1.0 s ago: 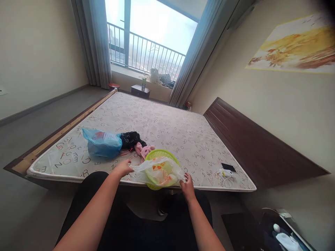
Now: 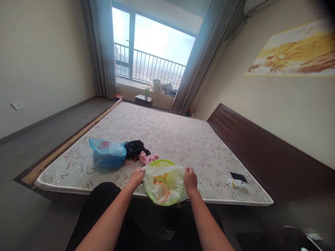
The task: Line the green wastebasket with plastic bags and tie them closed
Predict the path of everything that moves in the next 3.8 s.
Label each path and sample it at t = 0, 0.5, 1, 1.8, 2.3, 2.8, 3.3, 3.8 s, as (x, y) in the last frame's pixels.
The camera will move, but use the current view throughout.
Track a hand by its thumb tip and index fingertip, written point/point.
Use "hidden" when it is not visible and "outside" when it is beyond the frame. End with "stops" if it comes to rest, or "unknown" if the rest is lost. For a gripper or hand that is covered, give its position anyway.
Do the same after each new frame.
translucent white plastic bag with orange print: (164, 184) (167, 188) (164, 194) (162, 203) (162, 206) (168, 199) stops
green plastic wastebasket: (163, 182) (166, 184) (164, 191) (164, 200) (164, 204) (171, 198) (168, 195) (169, 198)
left hand: (145, 170)/(146, 172) (149, 175)/(151, 167) (154, 175)/(154, 168) (161, 183)/(160, 187) (152, 177)/(152, 180) (154, 181)/(152, 184) (156, 174)/(157, 177) (146, 183)/(145, 185)
right hand: (187, 168)/(184, 170) (180, 171)/(178, 167) (177, 169)/(174, 168) (180, 172)/(178, 174) (178, 176)/(177, 173) (185, 176)/(183, 175) (183, 176)/(184, 175) (188, 179)/(187, 176)

